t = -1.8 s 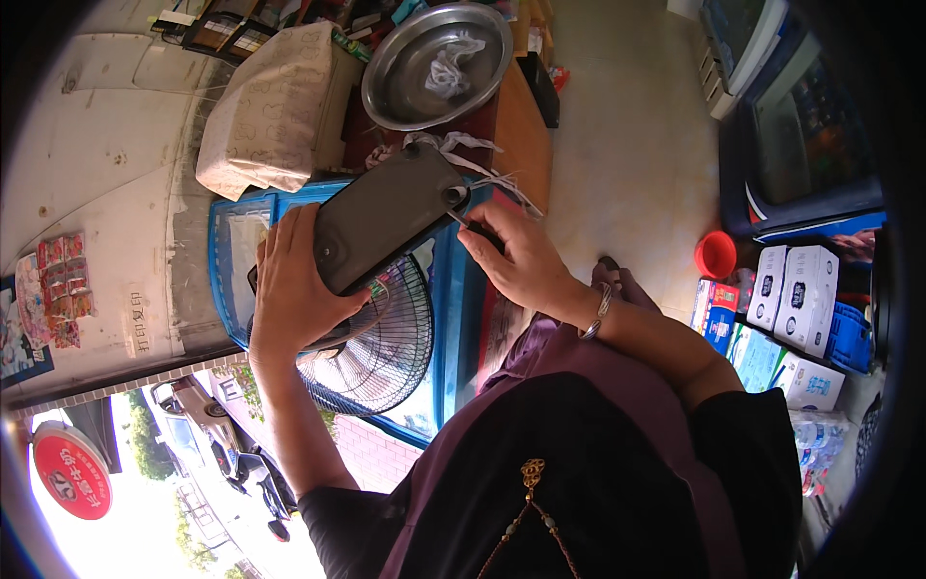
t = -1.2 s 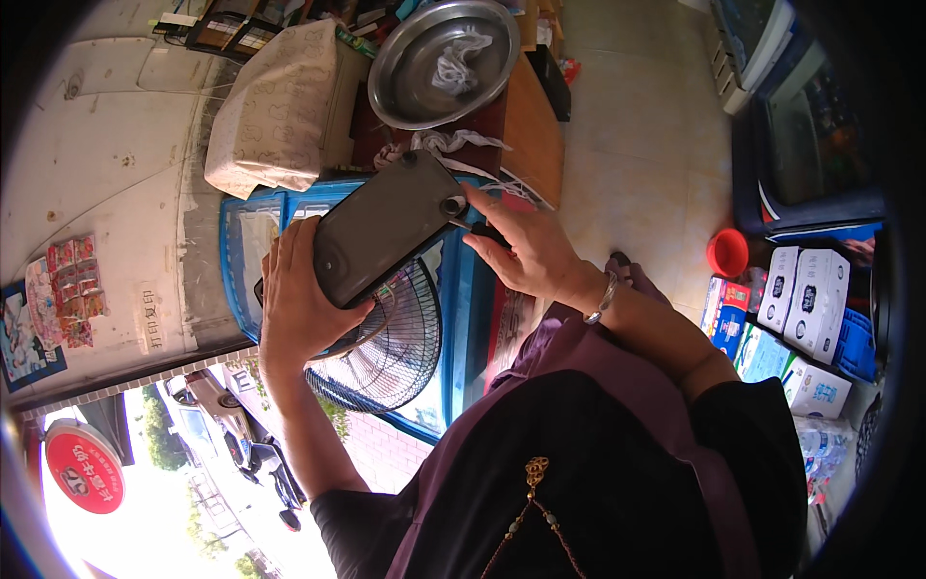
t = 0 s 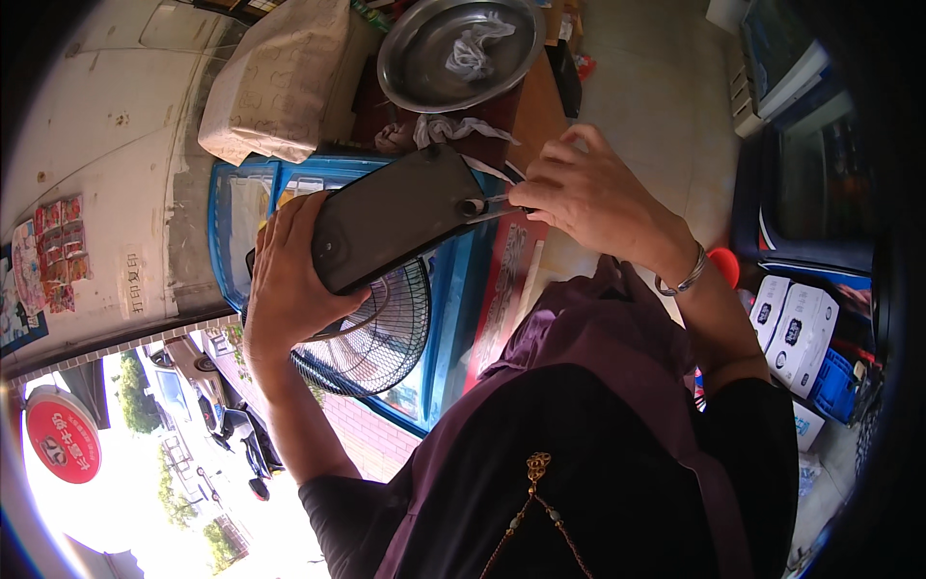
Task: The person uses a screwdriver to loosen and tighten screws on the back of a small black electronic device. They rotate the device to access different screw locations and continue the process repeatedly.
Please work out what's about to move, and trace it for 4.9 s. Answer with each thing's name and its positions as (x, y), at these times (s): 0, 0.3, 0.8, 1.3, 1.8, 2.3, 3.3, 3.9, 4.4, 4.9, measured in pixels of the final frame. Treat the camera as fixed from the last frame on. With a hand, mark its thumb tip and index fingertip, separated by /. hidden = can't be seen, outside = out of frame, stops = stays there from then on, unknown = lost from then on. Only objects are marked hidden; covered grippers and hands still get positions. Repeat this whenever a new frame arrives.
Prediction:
black table fan: (362, 249) (363, 249) (367, 242) (364, 244) (389, 240) (387, 247) (378, 248) (386, 239) (389, 241) (375, 240)
black-handled screwdriver: (518, 177) (526, 192) (526, 174) (503, 176) (496, 194) (482, 193) (488, 175) (469, 156) (462, 144) (474, 123)
left hand: (349, 290)/(326, 191) (353, 289)/(323, 194) (359, 300)/(321, 192) (375, 268)/(346, 190) (420, 265)/(358, 174) (410, 274)/(357, 181) (400, 263)/(350, 188) (409, 259)/(361, 183) (413, 259)/(355, 186) (415, 272)/(354, 185)
right hand: (532, 220)/(521, 202) (537, 206)/(529, 196) (513, 194)/(500, 186) (487, 200)/(479, 202) (491, 204)/(488, 200) (482, 210)/(491, 223) (468, 208)/(466, 220) (455, 177)/(471, 194) (432, 173)/(465, 188) (438, 152)/(479, 166)

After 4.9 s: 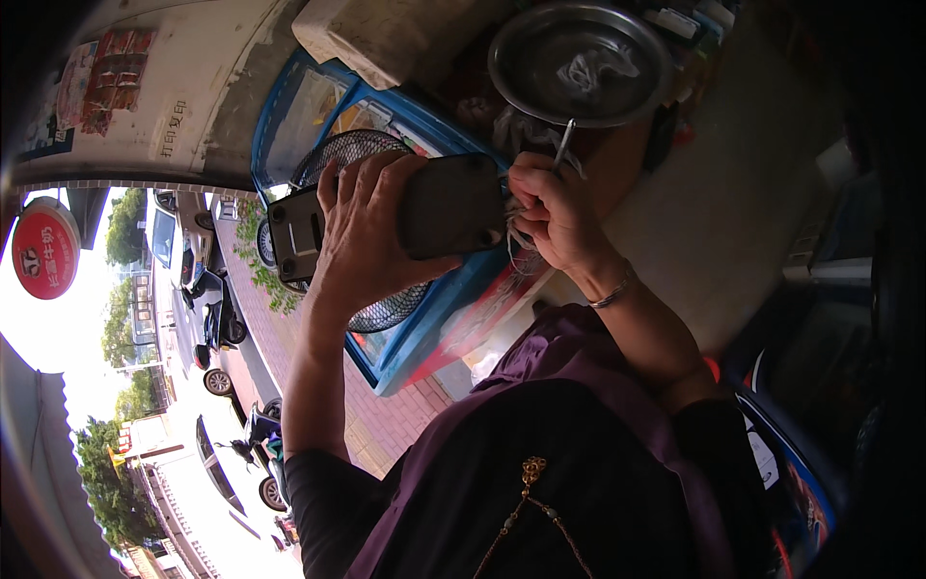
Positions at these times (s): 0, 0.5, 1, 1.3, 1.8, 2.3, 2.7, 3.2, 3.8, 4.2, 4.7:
black table fan: (417, 214) (428, 205) (438, 194) (449, 188) (341, 219) (368, 223) (379, 215) (381, 214) (380, 212) (373, 217) (342, 237)
black-handled screwdriver: (557, 161) (552, 150) (579, 160) (535, 160) (530, 154) (501, 170) (512, 180) (514, 172) (537, 165) (545, 133) (361, 220)
left hand: (438, 256)/(422, 158) (448, 250)/(420, 156) (463, 233)/(421, 157) (472, 226)/(429, 145) (488, 227)/(431, 152) (498, 259)/(509, 176) (514, 264)/(513, 179) (514, 262)/(506, 178) (512, 258)/(516, 180) (504, 252)/(491, 165) (455, 253)/(454, 183)
right hand: (512, 169)/(541, 200) (519, 150)/(530, 182) (547, 165)/(542, 155) (501, 178)/(511, 192) (479, 178)/(507, 176) (454, 183)/(482, 184) (465, 187)/(496, 204) (465, 176)/(497, 185) (488, 171)/(521, 183) (516, 158)/(535, 159) (381, 214)/(356, 200)

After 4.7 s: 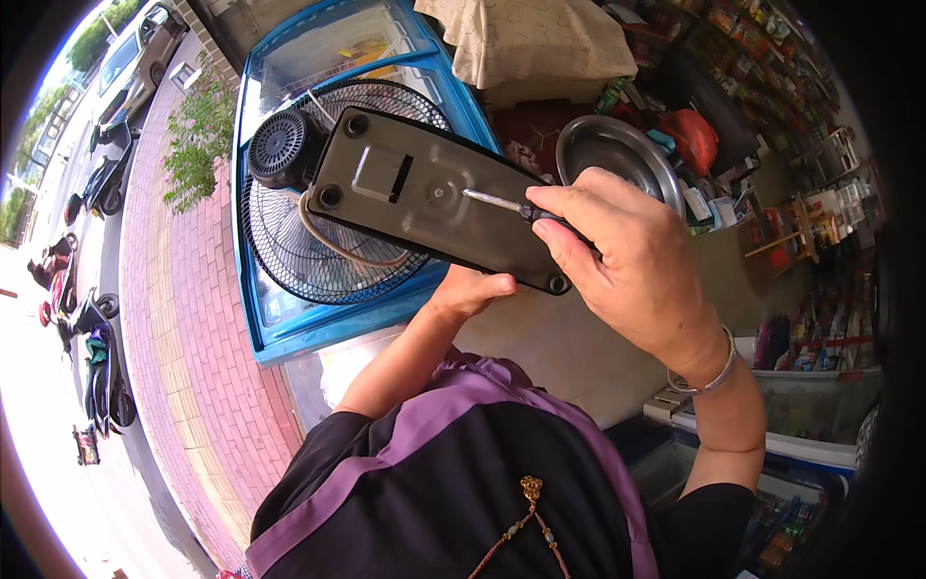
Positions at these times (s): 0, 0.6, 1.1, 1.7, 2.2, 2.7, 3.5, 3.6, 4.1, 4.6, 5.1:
black table fan: (391, 185) (406, 189) (420, 193) (436, 194) (450, 188) (442, 193) (444, 192) (445, 192) (466, 199) (468, 195) (448, 192)
left hand: (519, 281)/(528, 217) (534, 284)/(540, 238) (541, 292)/(548, 237) (546, 296)/(556, 248) (553, 294)/(564, 250) (549, 290)/(558, 250) (549, 290)/(557, 250) (549, 290)/(557, 253) (551, 305)/(561, 273) (543, 311)/(553, 281) (545, 299)/(555, 256)
right hand: (556, 224)/(547, 194) (539, 231)/(529, 202) (538, 242)/(536, 217) (538, 233)/(579, 243) (550, 238)/(537, 205) (533, 203)/(576, 253) (532, 228)/(563, 262) (535, 229)/(568, 259) (561, 230)/(562, 213) (571, 229)/(548, 203) (551, 194)/(560, 221)

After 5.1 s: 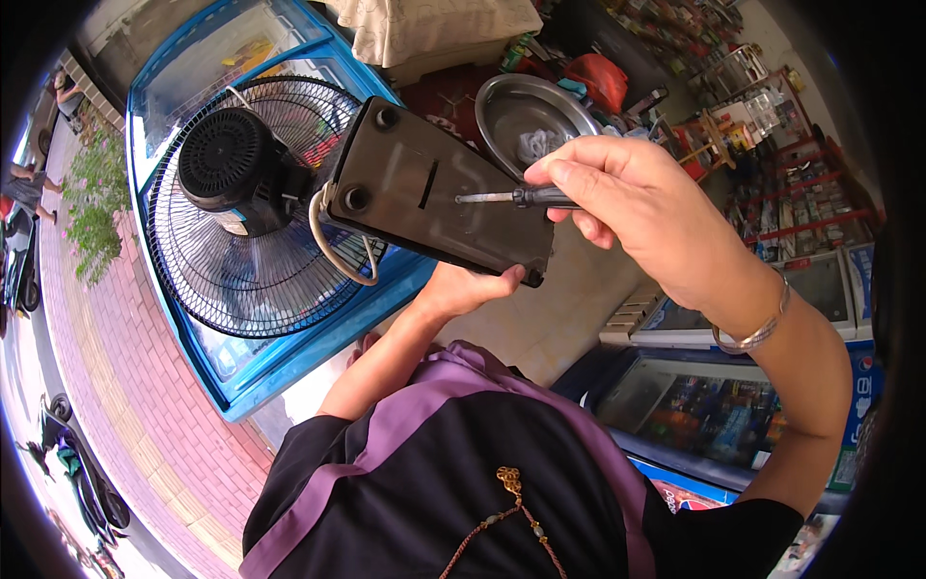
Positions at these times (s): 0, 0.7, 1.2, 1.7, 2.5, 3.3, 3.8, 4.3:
black table fan: (391, 185) (405, 191) (382, 187) (399, 199) (398, 187) (360, 205) (376, 205) (388, 217)
black-handled screwdriver: (524, 197) (522, 200) (529, 208) (522, 211) (508, 200) (507, 222) (517, 227) (514, 243)
left hand: (520, 272)/(517, 227) (520, 285)/(523, 247) (518, 271)/(520, 238) (520, 281)/(525, 259) (520, 292)/(518, 248) (443, 238)/(423, 203) (463, 234)/(434, 200) (484, 247)/(472, 225)
right hand: (545, 174)/(547, 198) (579, 209)/(574, 193) (545, 186)/(544, 232) (537, 231)/(550, 212) (546, 210)/(524, 177) (541, 234)/(516, 196) (527, 214)/(531, 251) (520, 241)/(540, 293)

